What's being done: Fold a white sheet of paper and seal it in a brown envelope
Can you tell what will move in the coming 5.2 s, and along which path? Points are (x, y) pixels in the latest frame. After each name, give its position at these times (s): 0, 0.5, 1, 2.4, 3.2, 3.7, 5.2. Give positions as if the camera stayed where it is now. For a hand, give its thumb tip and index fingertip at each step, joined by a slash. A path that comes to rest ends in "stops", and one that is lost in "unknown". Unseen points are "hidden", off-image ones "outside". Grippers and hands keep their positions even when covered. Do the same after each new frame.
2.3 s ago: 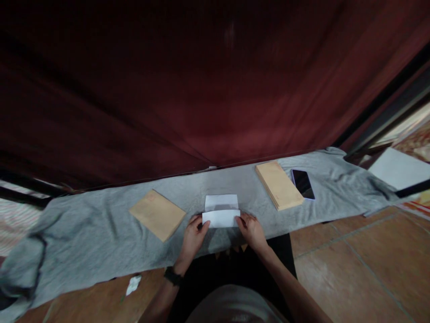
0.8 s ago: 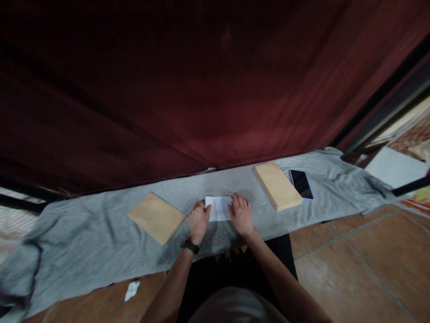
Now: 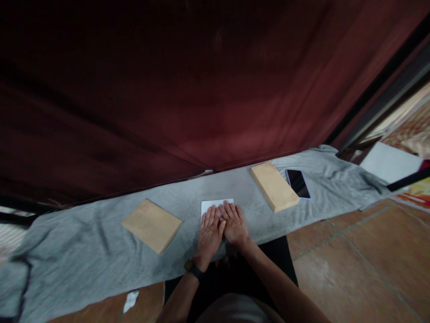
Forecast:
left hand: (222, 223)/(219, 209) (220, 219)/(211, 205) (222, 219)/(210, 205) (228, 221)/(226, 207) (210, 219)/(211, 205) (212, 217)/(209, 204) (237, 218)/(238, 206)
right hand: (222, 220)/(220, 208) (231, 212)/(230, 200) (234, 209)/(237, 198) (231, 217)/(229, 205) (209, 217)/(209, 206) (223, 213)/(225, 201) (232, 235)/(228, 226)

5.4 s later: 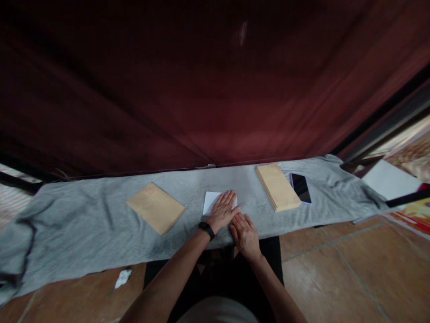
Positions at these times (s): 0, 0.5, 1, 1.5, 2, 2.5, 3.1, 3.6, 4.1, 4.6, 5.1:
white sheet of paper: (220, 204) (221, 204) (221, 204) (221, 203) (221, 204) (221, 204) (223, 197) (221, 203) (229, 205) stops
left hand: (238, 208)/(236, 196) (222, 203)/(215, 191) (213, 212)/(204, 199) (238, 217)/(237, 203) (225, 213)/(219, 198) (217, 216)/(207, 202) (218, 207)/(217, 197) (218, 214)/(223, 218) (226, 226)/(224, 211) (222, 228)/(226, 213) (229, 213)/(226, 200)
right hand: (232, 227)/(230, 216) (233, 227)/(229, 216) (233, 227)/(229, 215) (233, 228)/(229, 217) (233, 227)/(229, 215) (237, 217)/(236, 207) (230, 208)/(228, 201) (236, 210)/(235, 208) (243, 210)/(242, 207) (226, 218)/(225, 209) (229, 225)/(227, 213)

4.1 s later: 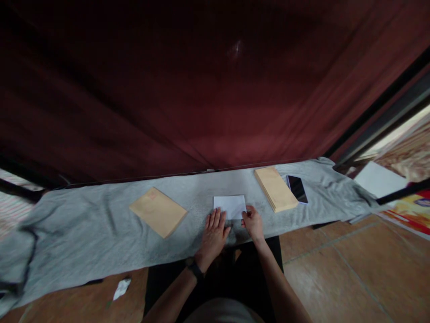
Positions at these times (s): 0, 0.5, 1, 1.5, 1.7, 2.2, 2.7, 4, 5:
left hand: (227, 228)/(225, 214) (224, 229)/(227, 215) (230, 214)/(226, 202) (216, 216)/(216, 202) (215, 217)/(217, 202) (219, 215)/(216, 202) (217, 216)/(217, 201) (220, 215)/(216, 202) (233, 234)/(225, 214)
right hand: (243, 212)/(242, 209) (228, 219)/(226, 211) (231, 226)/(228, 215) (222, 216)/(221, 206) (216, 212)/(216, 202) (234, 209)/(237, 198) (223, 214)/(223, 203) (231, 226)/(230, 213) (235, 227)/(234, 213)

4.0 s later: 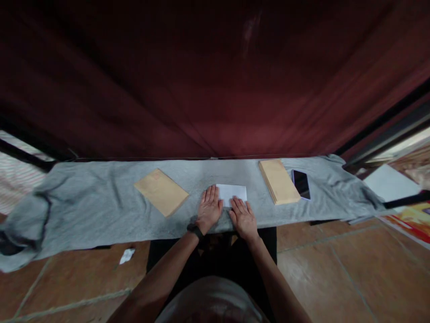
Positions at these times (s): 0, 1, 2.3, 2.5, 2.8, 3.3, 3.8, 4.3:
left hand: (220, 201)/(217, 189) (231, 220)/(225, 201) (233, 209)/(232, 196) (234, 204)/(230, 191) (225, 203)/(222, 189) stops
right hand: (230, 212)/(230, 201) (234, 214)/(234, 201) (233, 210)/(230, 197) (232, 210)/(230, 198) (231, 209)/(232, 197) (232, 203)/(234, 193) (227, 197)/(229, 187) (243, 200)/(247, 190)

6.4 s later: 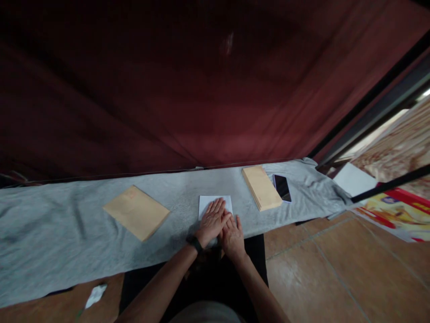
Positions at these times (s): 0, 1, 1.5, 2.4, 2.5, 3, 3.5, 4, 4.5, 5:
brown envelope: (136, 213) (136, 213) (136, 213) (136, 213) (136, 213) (136, 213) (136, 213) (136, 213) (137, 212) (170, 218)
left hand: (228, 215)/(226, 203) (210, 214)/(207, 200) (211, 218)/(209, 204) (204, 237)/(205, 223) (204, 237)/(205, 222) (205, 237)/(206, 221) (206, 237)/(206, 221) (206, 238)/(207, 223) (154, 234)/(156, 225) (186, 241)/(192, 238)
right hand: (219, 229)/(219, 215) (221, 209)/(224, 198) (228, 210)/(230, 200) (202, 224)/(199, 213) (199, 222)/(197, 212) (211, 211)/(215, 199) (226, 214)/(231, 203) (217, 229)/(218, 216) (219, 231)/(220, 216) (200, 230)/(197, 223)

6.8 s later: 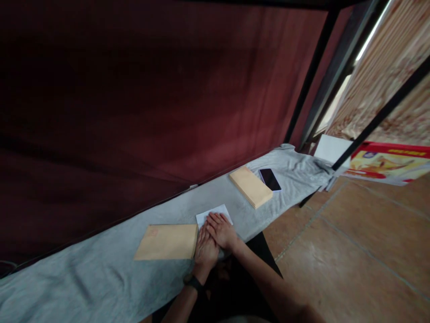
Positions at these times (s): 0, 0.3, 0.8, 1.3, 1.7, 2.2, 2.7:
white sheet of paper: (214, 221) (213, 219) (213, 217) (220, 218) stops
left hand: (215, 239)/(214, 225) (213, 236)/(214, 225) (207, 232)/(213, 226) (209, 215)/(207, 212) (207, 217)/(206, 210) (224, 229)/(220, 216) (224, 240)/(217, 224)
right hand: (209, 227)/(207, 218) (219, 223)/(219, 212) (223, 226)/(219, 220) (230, 205)/(228, 205) (219, 219)/(218, 209) (219, 225)/(217, 213) (230, 210)/(231, 200)

